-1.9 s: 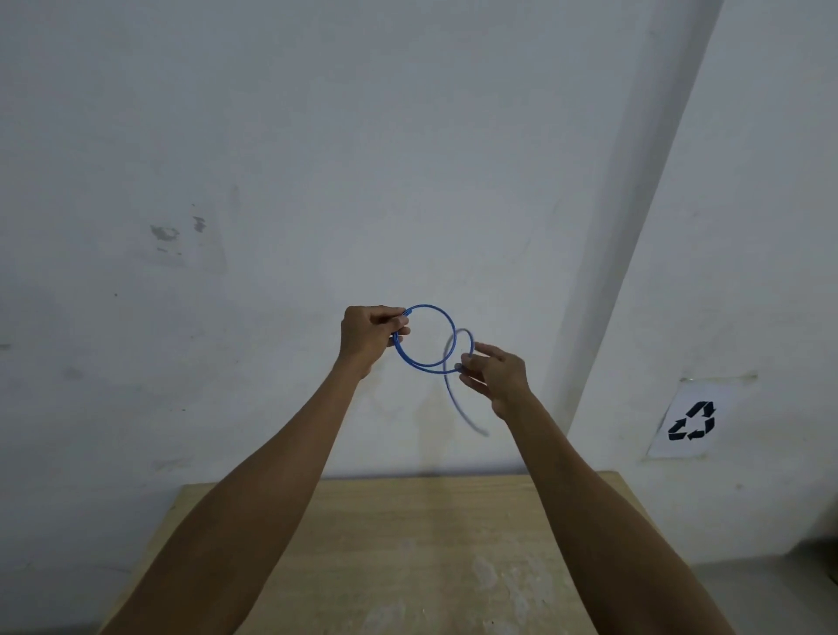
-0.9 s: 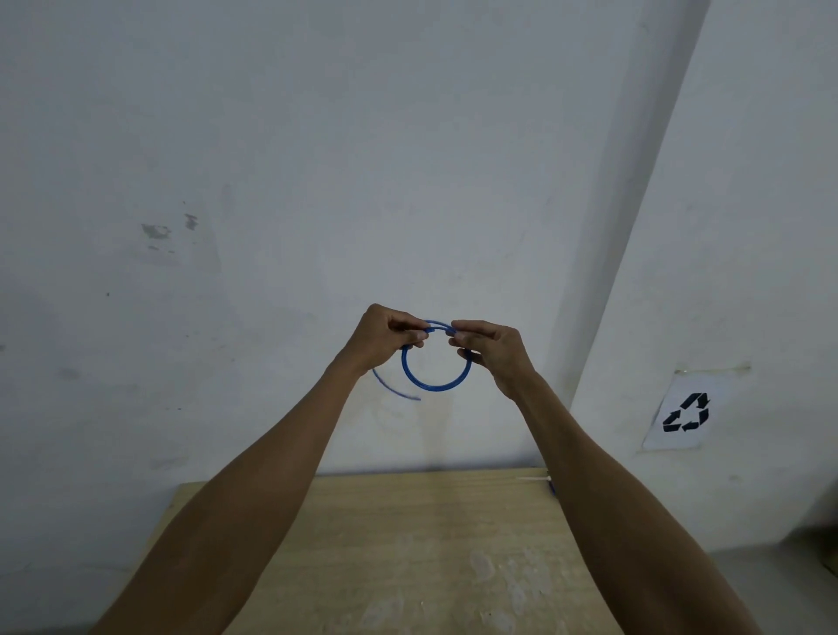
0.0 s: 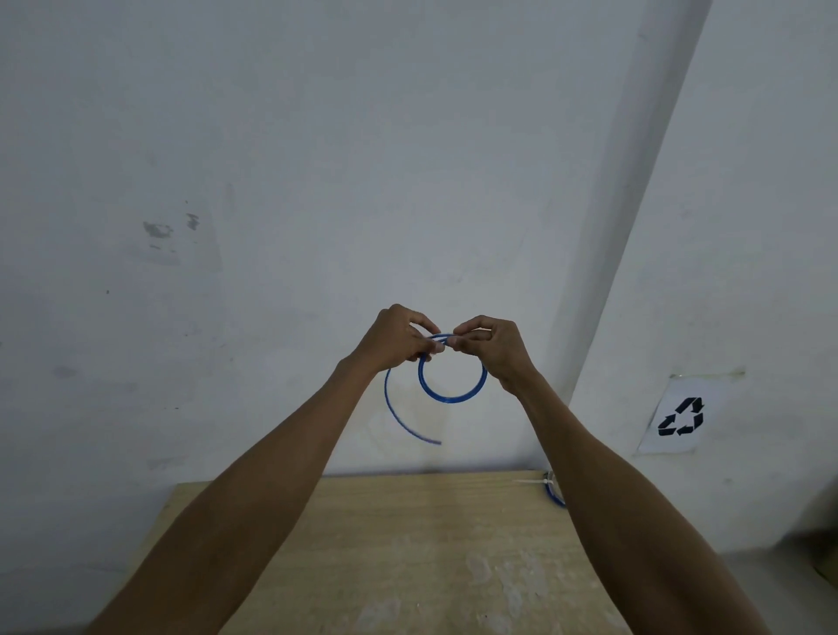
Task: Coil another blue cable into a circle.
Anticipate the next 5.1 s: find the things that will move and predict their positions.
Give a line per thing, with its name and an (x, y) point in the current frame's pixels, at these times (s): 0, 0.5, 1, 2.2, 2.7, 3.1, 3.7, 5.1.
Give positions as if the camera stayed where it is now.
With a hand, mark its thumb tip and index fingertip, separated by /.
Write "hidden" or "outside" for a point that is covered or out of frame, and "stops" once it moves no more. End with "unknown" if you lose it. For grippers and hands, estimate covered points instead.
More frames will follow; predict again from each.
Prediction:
blue cable: (452, 368) (447, 369) (450, 371) (445, 369) (451, 366) (453, 367) (428, 310) (446, 358)
left hand: (442, 349)/(436, 338) (437, 341)/(440, 337) (439, 339)/(443, 337) (436, 342)/(441, 333) (435, 336)/(442, 332) (430, 339)/(436, 334) (406, 311)/(400, 301) (422, 340)/(426, 328)
right hand: (450, 343)/(457, 338) (453, 342)/(457, 339) (450, 345)/(455, 336) (460, 349)/(464, 344) (464, 344)/(467, 336) (461, 339)/(465, 333) (451, 378)/(459, 392) (476, 338)/(469, 332)

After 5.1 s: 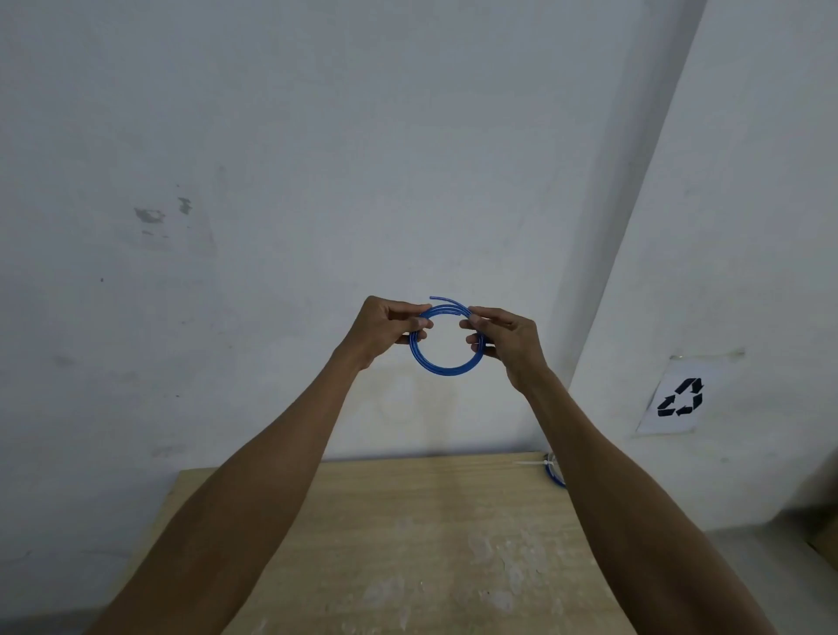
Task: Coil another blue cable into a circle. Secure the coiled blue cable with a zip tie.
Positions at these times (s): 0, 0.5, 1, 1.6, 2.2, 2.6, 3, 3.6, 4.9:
blue cable: (446, 340) (462, 365) (456, 403) (441, 456) (426, 477) (428, 480) (423, 476) (433, 472) (472, 382)
white zip tie: hidden hidden outside outside outside outside outside outside (474, 351)
left hand: (421, 323)/(425, 311) (436, 348)/(443, 336) (437, 383)/(451, 373) (430, 421)/(437, 423) (419, 446)/(421, 444) (421, 450)/(422, 450) (411, 451)/(413, 449) (417, 448)/(418, 448) (465, 350)/(466, 350)
right hand: (476, 321)/(469, 315) (479, 346)/(481, 345) (476, 383)/(480, 382) (458, 435)/(462, 429) (439, 460)/(448, 454) (443, 461)/(448, 455) (446, 547)/(441, 543) outside (484, 343)/(475, 347)

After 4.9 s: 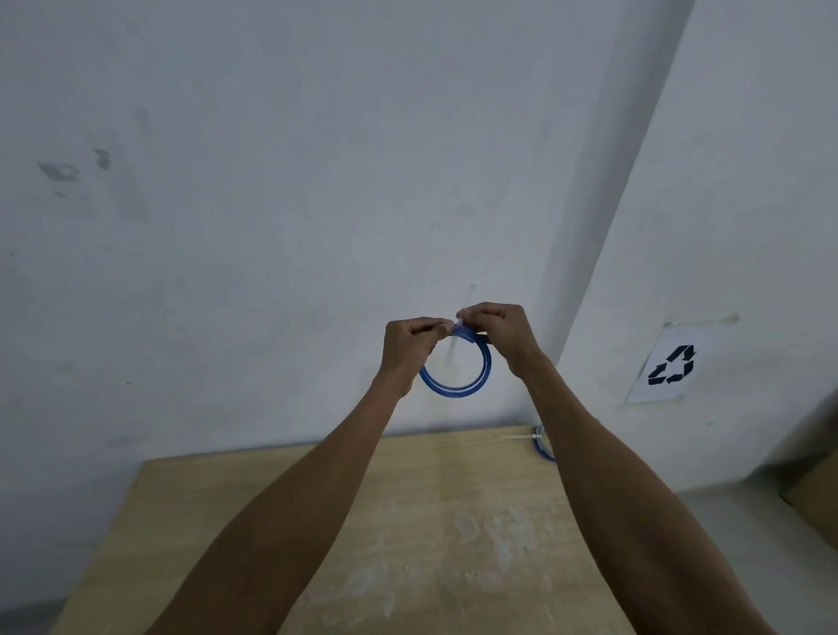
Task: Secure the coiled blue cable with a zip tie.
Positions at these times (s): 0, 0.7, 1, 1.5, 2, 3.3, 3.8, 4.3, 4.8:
blue cable: (456, 361) (437, 342) (431, 340) (435, 338) (445, 352) (437, 350) stops
white zip tie: (457, 327) (430, 322) (420, 324) (426, 304) (442, 308) (440, 306) (444, 312) (435, 303) (433, 308)
left hand: (448, 326)/(449, 326) (418, 315)/(423, 315) (410, 316)/(416, 315) (415, 311)/(420, 307) (436, 314)/(437, 288) (422, 312)/(431, 292) (425, 315)/(431, 296) (419, 307)/(429, 290) (420, 311)/(426, 293)
right hand: (469, 317)/(459, 322) (428, 346)/(425, 333) (418, 349)/(415, 340) (439, 303)/(431, 304) (446, 300)/(439, 299) (447, 304)/(441, 301) (441, 292)/(450, 293) (439, 304)/(442, 301) (434, 306)/(440, 300)

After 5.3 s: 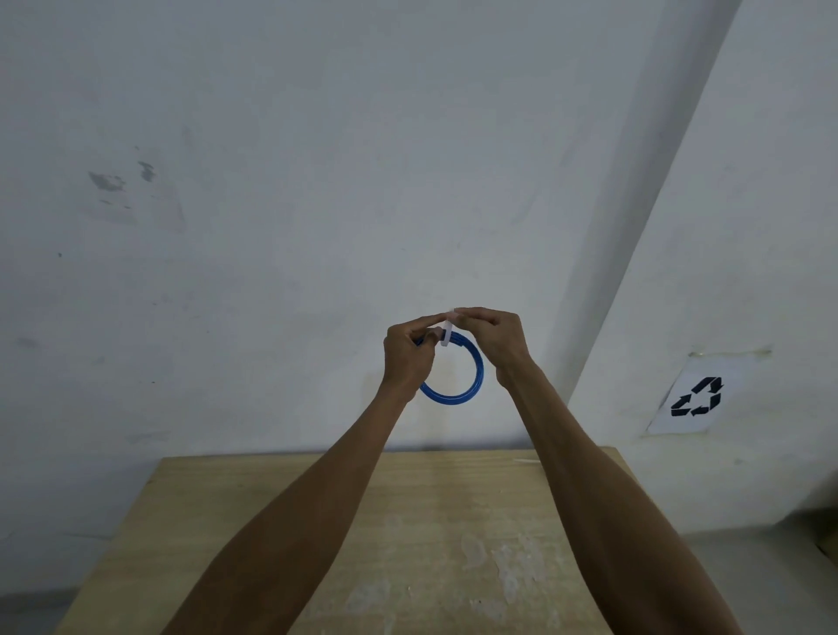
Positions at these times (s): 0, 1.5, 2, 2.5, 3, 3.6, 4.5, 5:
blue cable: (449, 368) (436, 361) (444, 360) (465, 374) (473, 375) (550, 400) (575, 462) (569, 465)
white zip tie: (448, 330) (436, 326) (447, 325) (471, 328) (471, 342) (530, 380) (557, 457) (550, 458)
left hand: (433, 334)/(442, 317) (434, 320)/(434, 328) (443, 321)/(446, 325) (464, 332)/(470, 334) (461, 337)/(470, 341) (534, 408)/(522, 389) (561, 458)/(562, 463) (555, 457)/(546, 460)
right hand: (454, 315)/(452, 314) (455, 340)/(453, 328) (461, 314)/(456, 325) (469, 312)/(470, 324) (484, 333)/(482, 344) (568, 412)/(572, 409) (595, 468)/(593, 462) (588, 470)/(587, 462)

